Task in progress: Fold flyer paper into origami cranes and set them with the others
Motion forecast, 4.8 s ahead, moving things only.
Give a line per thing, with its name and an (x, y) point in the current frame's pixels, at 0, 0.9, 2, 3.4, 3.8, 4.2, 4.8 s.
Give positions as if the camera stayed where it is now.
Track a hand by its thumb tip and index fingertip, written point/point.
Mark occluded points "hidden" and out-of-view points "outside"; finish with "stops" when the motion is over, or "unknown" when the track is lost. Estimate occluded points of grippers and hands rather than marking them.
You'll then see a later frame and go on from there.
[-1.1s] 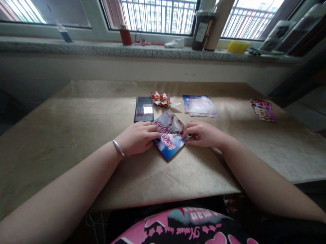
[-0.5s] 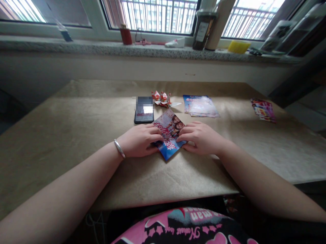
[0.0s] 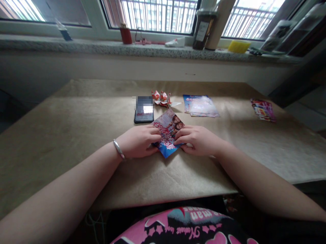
colorful printed flyer sheet: (168, 133) (166, 127) stops
left hand: (160, 148)/(158, 145) (165, 139)/(161, 143) (161, 137)/(155, 140) (156, 134)/(152, 136) (156, 133)/(152, 135) (156, 133)/(152, 134) (158, 134)/(154, 137)
right hand: (183, 146)/(175, 147) (179, 141)/(175, 143) (178, 140)/(172, 140) (176, 137)/(171, 136) stops

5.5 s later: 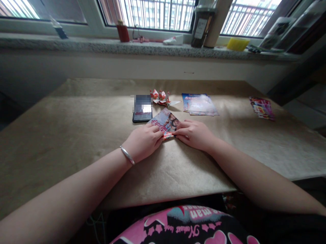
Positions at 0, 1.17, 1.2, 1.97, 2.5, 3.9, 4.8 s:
left hand: (164, 138)/(162, 139) (167, 141)/(167, 136) (167, 141)/(168, 136) (165, 141)/(170, 135) (165, 141)/(170, 135) (164, 145)/(170, 141) (163, 145)/(169, 142)
right hand: (176, 136)/(172, 135) (183, 134)/(180, 136) (183, 134)/(180, 136) (182, 134)/(180, 136) (181, 134)/(179, 135) (177, 139)/(171, 141) (184, 136)/(181, 139)

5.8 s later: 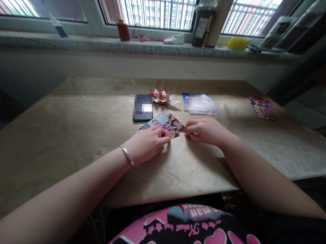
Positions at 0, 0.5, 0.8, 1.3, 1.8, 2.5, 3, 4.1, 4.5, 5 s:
left hand: (163, 144)/(168, 141) (163, 144)/(169, 141) (164, 144)/(169, 141) (163, 144)/(168, 141) (164, 141)/(169, 140) (166, 140)/(171, 139) (165, 142)/(167, 141) (161, 141)/(164, 142) (166, 139)/(170, 138) (168, 139)/(172, 137)
right hand: (191, 134)/(188, 137) (194, 132)/(191, 137) (197, 132)/(194, 136) (198, 132)/(196, 135) (187, 135)/(183, 138) (176, 140)/(171, 141) (177, 139)/(172, 142) (177, 140)/(173, 141) (175, 138)/(174, 137) (176, 135)/(174, 137)

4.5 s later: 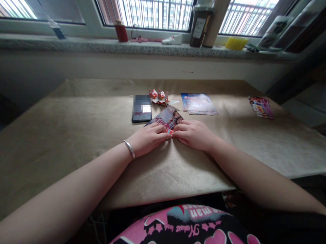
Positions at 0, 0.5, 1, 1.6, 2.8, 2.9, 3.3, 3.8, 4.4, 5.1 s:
left hand: (167, 139)/(170, 138) (168, 139)/(172, 137) (165, 139)/(170, 139) (162, 140)/(167, 142) (156, 141)/(161, 144) (157, 141)/(164, 143) (158, 141)/(164, 143) (157, 142)/(160, 144) (160, 141)/(165, 139) (160, 140)/(166, 137)
right hand: (175, 137)/(174, 137) (176, 134)/(174, 136) (177, 135)/(174, 137) (178, 135)/(175, 137) (177, 139)/(172, 138) (175, 140)/(168, 139) (179, 138)/(173, 139) (190, 131)/(186, 136) (198, 127)/(192, 133) (201, 125)/(196, 130)

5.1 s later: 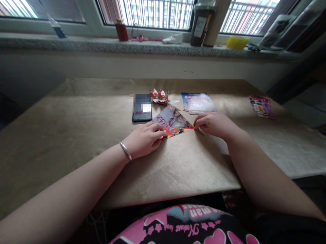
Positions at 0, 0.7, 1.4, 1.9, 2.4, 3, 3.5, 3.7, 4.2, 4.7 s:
colorful printed flyer sheet: (172, 123) (177, 128) (178, 130) (181, 134) (180, 135) (180, 130) (173, 122) (171, 120) (172, 122) (173, 124)
left hand: (160, 140)/(166, 137) (164, 141)/(172, 139) (166, 143)/(173, 144) (164, 141)/(171, 142) (163, 139)/(170, 137) (163, 140)/(171, 136) (163, 138)/(169, 132) (164, 139)/(167, 132) (162, 139)/(165, 131) (161, 139)/(166, 133)
right hand: (201, 125)/(196, 130) (189, 125)/(186, 120) (187, 124)/(181, 112) (189, 123)/(185, 120) (189, 124)/(184, 123) (194, 122)/(187, 121) (190, 124)/(181, 117) (190, 128)/(180, 120) (188, 130)/(179, 125) (187, 130)/(182, 132)

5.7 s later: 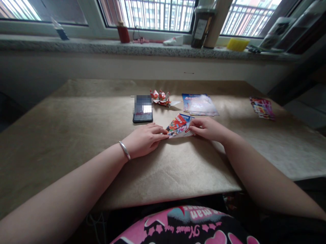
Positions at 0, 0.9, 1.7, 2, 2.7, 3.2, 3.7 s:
left hand: (161, 139)/(170, 138) (164, 144)/(172, 135) (166, 148)/(175, 137) (167, 148)/(174, 137) (167, 148)/(174, 137) (165, 147)/(173, 139) (164, 144)/(171, 143)
right hand: (190, 129)/(195, 133) (187, 125)/(190, 128) (192, 124)/(194, 127) (191, 125)/(194, 127) (176, 131)/(177, 132) stops

